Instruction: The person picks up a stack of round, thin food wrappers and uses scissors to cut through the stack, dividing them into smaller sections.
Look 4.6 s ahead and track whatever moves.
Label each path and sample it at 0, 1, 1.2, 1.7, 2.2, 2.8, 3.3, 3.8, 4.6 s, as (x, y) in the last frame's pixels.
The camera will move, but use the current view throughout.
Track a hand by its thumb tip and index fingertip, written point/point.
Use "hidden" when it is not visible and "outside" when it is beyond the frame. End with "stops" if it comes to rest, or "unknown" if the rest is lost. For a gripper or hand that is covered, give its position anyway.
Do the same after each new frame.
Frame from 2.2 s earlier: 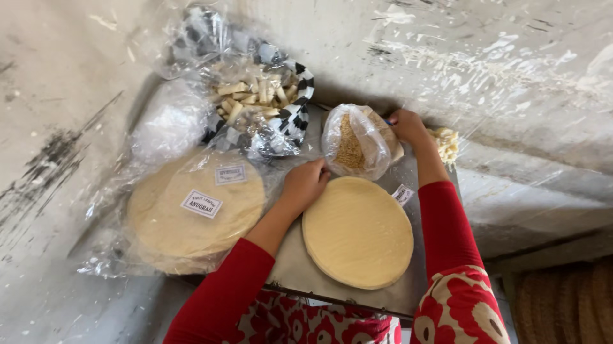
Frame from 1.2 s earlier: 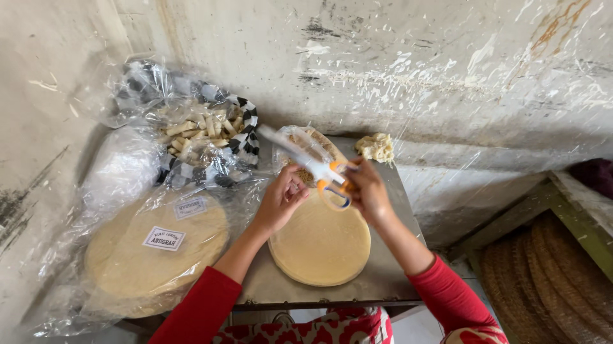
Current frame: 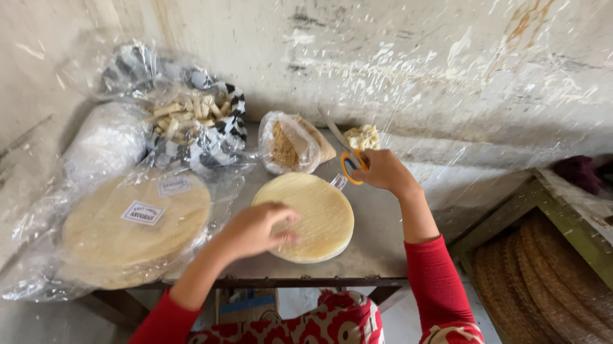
scissors with orange and blue handles: (349, 150) (355, 182) stops
bunch of thin pale food wrappers: (306, 215) (298, 205) (296, 206) (298, 206) (298, 205) (299, 205) (301, 204) (302, 203) (298, 209)
left hand: (299, 238)/(298, 220) (290, 251)/(290, 244) (294, 257)/(290, 242) (290, 259)/(287, 252) (290, 258)/(287, 256) (290, 259)/(287, 257) (292, 251)/(288, 248) (289, 256)/(285, 251) (284, 225)/(280, 221)
right hand: (354, 173)/(366, 166) (306, 264)/(315, 249) (307, 248)/(311, 245) (305, 245)/(315, 243) (306, 244)/(314, 244) (306, 246)/(316, 244) (308, 249)/(316, 244) (304, 251)/(316, 245) (315, 229)/(315, 222)

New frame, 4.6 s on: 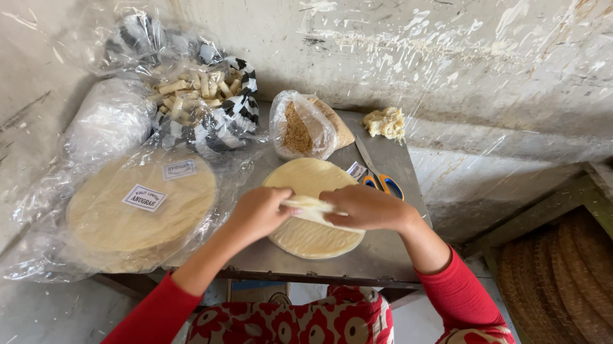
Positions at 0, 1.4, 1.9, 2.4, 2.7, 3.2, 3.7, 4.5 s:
bunch of thin pale food wrappers: (310, 199) (315, 187) (314, 184) (320, 177) (317, 172) (313, 176) (335, 154) (311, 152)
left hand: (294, 213)/(291, 208) (293, 177)/(301, 165) (303, 182)/(300, 181) (301, 213)/(303, 182) (305, 201)/(304, 180) (319, 182)/(315, 169) (314, 232)/(333, 229) (292, 124)/(317, 125)
right hand: (327, 220)/(327, 213) (328, 194)/(332, 177) (321, 211)/(328, 200) (320, 202)/(321, 195) (318, 198)/(322, 190) (339, 169)/(334, 172) (357, 150)/(355, 137) (342, 160)/(319, 148)

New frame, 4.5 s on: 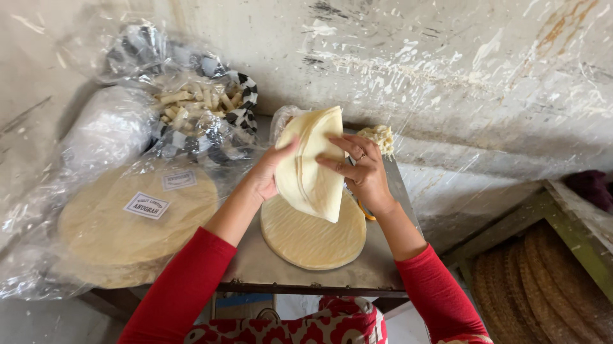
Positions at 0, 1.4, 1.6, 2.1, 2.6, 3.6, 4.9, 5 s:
scissors with orange and blue handles: (366, 212) (366, 212) (366, 212) (366, 212) (381, 189) (438, 140) (349, 197) (349, 199)
bunch of thin pale food wrappers: (311, 164) (316, 157) (316, 156) (312, 155) (294, 141) (256, 115) (241, 110) (242, 110)
left hand: (295, 137)/(316, 140) (313, 157)/(313, 152) (315, 157)/(314, 156) (304, 147)/(307, 149) (285, 131)/(289, 133) (239, 109)/(238, 99) (222, 106)/(226, 91) (221, 107)/(226, 92)
right hand: (340, 172)/(320, 161) (333, 154)/(345, 162) (332, 153)/(346, 161) (353, 154)/(364, 165) (369, 212)/(391, 208) (396, 169)/(342, 157) (345, 203)/(306, 225) (345, 207)/(305, 226)

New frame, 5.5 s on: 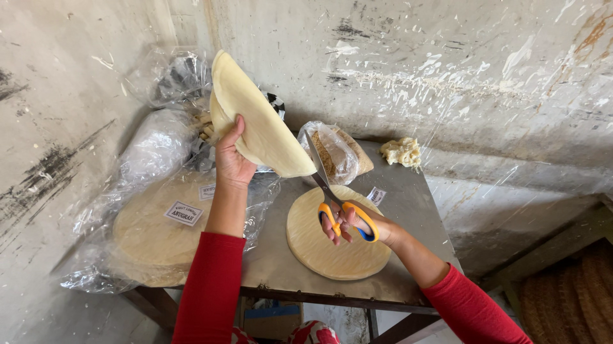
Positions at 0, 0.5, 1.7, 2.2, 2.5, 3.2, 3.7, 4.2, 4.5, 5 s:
scissors with orange and blue handles: (328, 192) (321, 202) (343, 205) (337, 211) (349, 207) (357, 210) (349, 214) (355, 213) (354, 202) (350, 199)
bunch of thin pale food wrappers: (259, 120) (254, 120) (273, 130) (282, 138) (284, 138) (294, 145) (302, 155) (304, 151) (311, 165) (312, 163)
left hand: (238, 118)/(242, 103) (236, 118)/(239, 103) (258, 128)/(265, 115) (272, 137)/(278, 122) (272, 137)/(281, 127) (281, 140)/(291, 130) (292, 149)/(302, 139) (288, 148)/(300, 138) (299, 159)/(308, 146) (299, 156)/(307, 148)
right hand: (360, 215)/(333, 231) (355, 216)/(338, 234) (360, 219)/(325, 231) (359, 225)/(322, 236) (357, 222)/(325, 233) (359, 220)/(324, 232) (357, 225)/(316, 231) (353, 214)/(330, 228) (360, 217)/(324, 236) (366, 214)/(328, 224)

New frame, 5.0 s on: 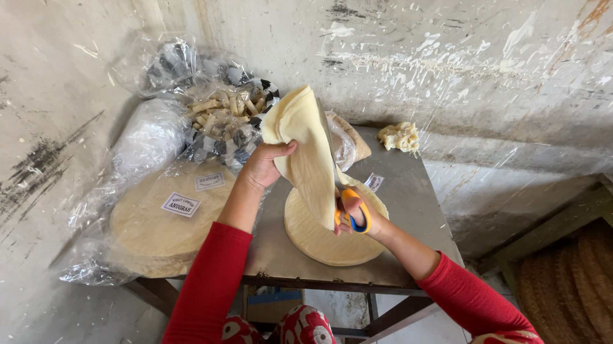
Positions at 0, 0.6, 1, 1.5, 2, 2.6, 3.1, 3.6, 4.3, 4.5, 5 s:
scissors with orange and blue handles: (340, 186) (345, 175) (344, 173) (336, 174) (336, 169) (345, 178) (335, 176) (325, 184) stops
bunch of thin pale food wrappers: (306, 151) (313, 155) (313, 154) (312, 153) (307, 149) (282, 127) (271, 125) (262, 121) (304, 138) (316, 143) (331, 150)
left hand: (292, 144)/(300, 135) (300, 149)/(305, 136) (299, 148)/(305, 142) (299, 149)/(308, 140) (292, 141)/(299, 131) (253, 119)/(266, 111) (244, 119)/(258, 110) (236, 117)/(250, 108) (294, 138)/(299, 129) (307, 142)/(312, 136) (331, 159)/(333, 147)
right hand: (362, 201)/(324, 212) (360, 192)/(329, 205) (360, 192)/(336, 207) (348, 191)/(331, 204) (320, 190)/(336, 184) (344, 181)/(359, 182) (343, 195)/(358, 179) (338, 198)/(347, 181) (339, 166)/(326, 170) (348, 158)/(334, 160) (357, 155)/(352, 153)

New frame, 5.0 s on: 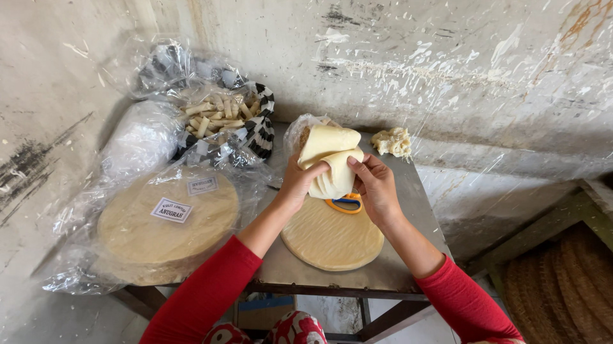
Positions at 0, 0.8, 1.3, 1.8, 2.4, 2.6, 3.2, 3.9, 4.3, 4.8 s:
bunch of thin pale food wrappers: (329, 155) (279, 132) (289, 139) (289, 141) (292, 143) (293, 143) (326, 176) (331, 174) (340, 171) (334, 169)
half-round bunch of thin food wrappers: hidden (318, 260) (329, 242) (332, 241) stops
left hand: (329, 164)/(331, 152) (257, 116)/(265, 110) (277, 122)/(283, 117) (277, 124)/(284, 119) (282, 125)/(288, 121) (282, 125)/(287, 121) (319, 154)/(326, 148) (313, 150)/(322, 141) (318, 156)/(330, 157) (311, 147)/(325, 149)
right hand: (355, 160)/(349, 158) (344, 234)/(337, 230) (352, 226)/(354, 217) (360, 219)/(365, 218) (319, 260)/(334, 244) (317, 259)/(333, 244) (344, 165)/(340, 155) (361, 174)/(341, 159) (364, 168)/(347, 150) (350, 172)/(334, 156)

